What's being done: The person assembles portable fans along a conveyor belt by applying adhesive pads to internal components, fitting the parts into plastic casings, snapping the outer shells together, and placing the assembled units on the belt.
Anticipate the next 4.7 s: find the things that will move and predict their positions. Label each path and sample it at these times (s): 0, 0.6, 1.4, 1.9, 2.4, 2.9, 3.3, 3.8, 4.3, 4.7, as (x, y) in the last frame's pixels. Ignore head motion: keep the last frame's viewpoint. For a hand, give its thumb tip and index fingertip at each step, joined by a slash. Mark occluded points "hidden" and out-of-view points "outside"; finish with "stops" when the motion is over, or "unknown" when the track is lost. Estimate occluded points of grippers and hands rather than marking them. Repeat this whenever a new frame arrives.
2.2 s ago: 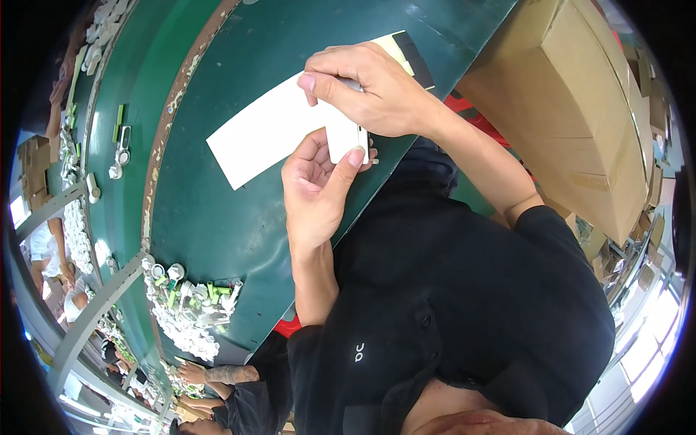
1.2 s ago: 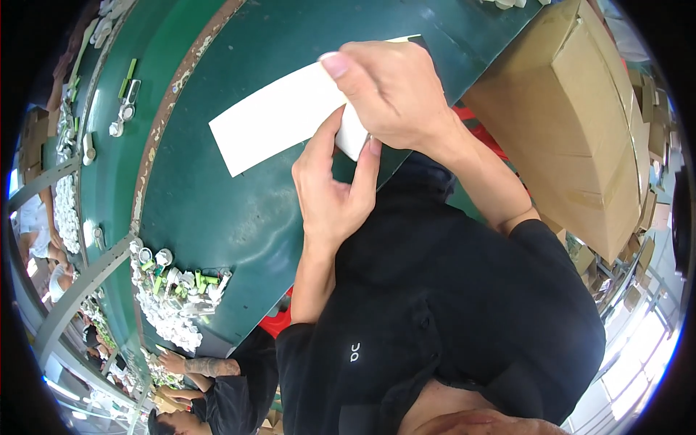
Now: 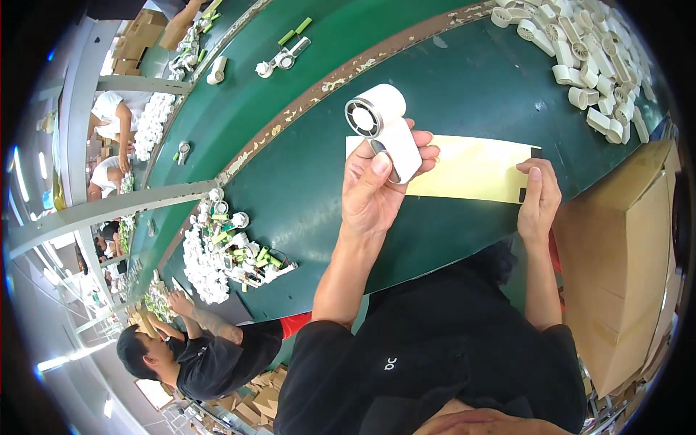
assembled white handheld fan: (386, 130) (389, 44) outside outside outside outside outside outside hidden hidden
fan inner assembly with green battery: (290, 54) (290, 54) (290, 54) (312, 40) (350, 11) (497, 96) (503, 120) (533, 104) (525, 146) (459, 169)
fan inner assembly with green battery: (266, 69) (266, 69) (282, 47) (263, 65) (251, 232) hidden hidden hidden hidden hidden
white plastic fan casing: hidden hidden hidden hidden hidden hidden (505, 16) (465, 17) (419, 145) (443, 175)
left hand: (382, 159)/(406, 121) (397, 75)/(389, 62) (324, 33)/(311, 19) (281, 67)/(268, 63) (259, 248)/(240, 242) (324, 189)/(303, 156) (489, 30)/(486, 6) (457, 30)/(441, 12) (397, 136)/(424, 130) (423, 152)/(451, 147)
right hand: (537, 167)/(523, 171) (521, 175)/(516, 172) (513, 173)/(511, 169) (323, 47)/(309, 29) outside (505, 96)/(513, 88) (505, 130)/(512, 98) (528, 124)/(528, 96) (533, 145)/(526, 106) (491, 151)/(468, 119)

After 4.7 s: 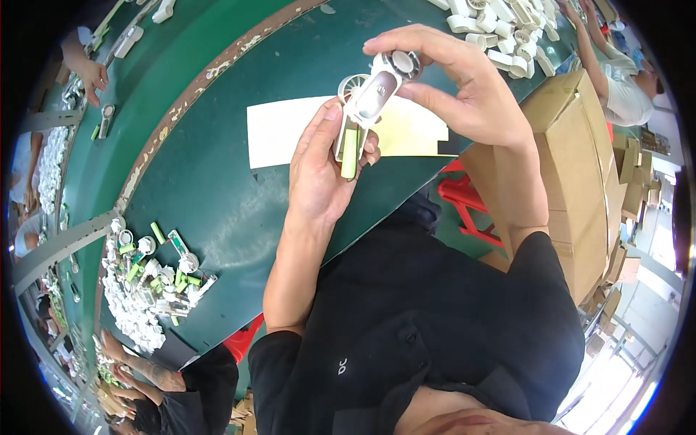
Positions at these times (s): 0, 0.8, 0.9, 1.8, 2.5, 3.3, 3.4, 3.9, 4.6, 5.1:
fan inner assembly with green battery: (381, 87) (378, 80) (376, 81) (386, 99) (362, 94) (373, 100) (374, 101) (379, 116) (359, 151) (373, 139)
white plastic fan casing: (352, 125) (362, 132) (362, 134) (351, 135) (344, 135) (340, 135) (341, 135) (345, 139) (339, 152) (349, 143)
left hand: (326, 106)/(356, 96) (354, 129)/(356, 91) (358, 134)/(355, 89) (354, 153)/(330, 93) (345, 150)/(322, 95) (340, 155)/(313, 98) (339, 163)/(314, 100) (351, 159)/(311, 106) (331, 157)/(318, 125) (353, 154)/(332, 110)
right hand: (404, 85)/(375, 52) (405, 74)/(375, 39) (401, 76)/(371, 43) (413, 94)/(388, 57) (390, 87)/(362, 53) (388, 100)/(370, 70) (387, 101)/(373, 71) (390, 119)/(375, 89) (403, 159)/(406, 127) (447, 160)/(437, 141)

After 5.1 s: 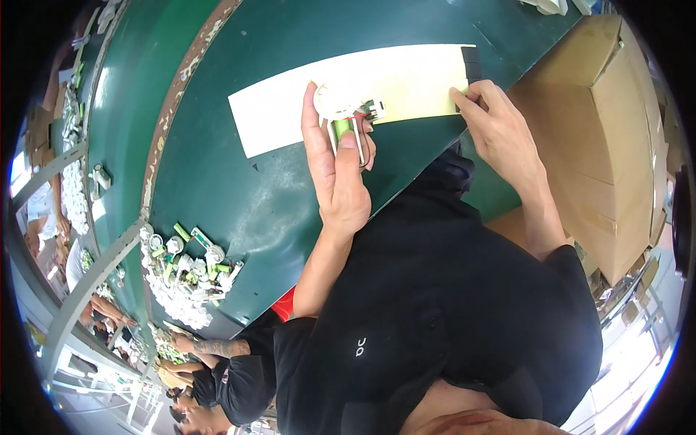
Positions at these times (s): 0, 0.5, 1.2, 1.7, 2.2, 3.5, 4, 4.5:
fan inner assembly with green battery: (370, 110) (373, 87) (374, 86) (399, 108) (381, 108) (361, 89) hidden hidden
white plastic fan casing: (339, 122) (331, 94) (345, 102) (332, 119) (335, 117) (340, 123) stops
black adhesive foam pad: (471, 101) (472, 107) outside (425, 6) outside (373, 127) (361, 135) (360, 138)
left hand: (347, 132)/(315, 83) (340, 101)/(306, 64) (352, 113)/(321, 61) (337, 132)/(298, 76) (334, 124)/(327, 85) (349, 144)/(306, 87) (352, 150)/(300, 96) (360, 159)/(307, 97)
right hand: (473, 117)/(459, 95) (473, 115)/(475, 108) (414, 122)/(445, 7) (401, 130)/(424, 16) (387, 118)/(390, 8) (385, 135)/(384, 120) (372, 136)/(375, 130) (373, 134)/(372, 124)

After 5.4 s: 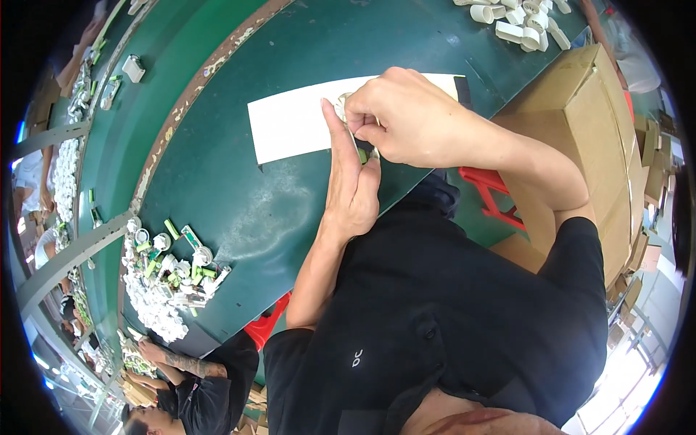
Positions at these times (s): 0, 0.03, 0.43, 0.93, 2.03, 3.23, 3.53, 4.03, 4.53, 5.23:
fan inner assembly with green battery: hidden hidden hidden hidden (371, 118) (384, 111) (390, 118) (390, 135) (392, 125) (388, 119)
white plastic fan casing: (352, 133) (352, 133) (339, 121) (331, 121) (339, 132) (353, 124) (359, 122) (350, 126) (364, 121) (361, 125)
black adhesive foam pad: (363, 146) (363, 146) (352, 140) (342, 135) (340, 142) (353, 136) (358, 134) (347, 135) (366, 131) hidden
left hand: (368, 160)/(326, 108) (369, 161)/(326, 108) (361, 143)/(315, 105) (351, 143)/(306, 106) (347, 143)/(308, 100) (352, 143)/(328, 90) (353, 142)/(327, 89) (344, 142)/(326, 90) (366, 146)/(330, 94) (379, 145)/(333, 85)
right hand: (371, 124)/(372, 124) (371, 124)/(373, 124) (358, 124)/(356, 123) (358, 128)/(351, 126) (396, 99)/(390, 76) (395, 89)/(371, 118) (392, 86)/(364, 119) (409, 129)/(404, 79) (397, 120)/(390, 86) (394, 123)/(381, 88)

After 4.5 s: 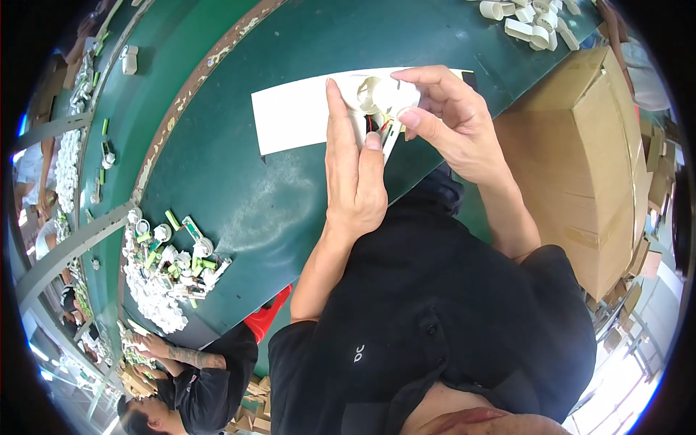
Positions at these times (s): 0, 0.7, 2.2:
fan inner assembly with green battery: (397, 120) (392, 113) (346, 109)
left hand: (370, 140)/(334, 87) (383, 140)/(337, 78) (340, 129)/(375, 105)
right hand: (402, 115)/(396, 80) (398, 118)/(386, 82) (469, 25)/(421, 30)

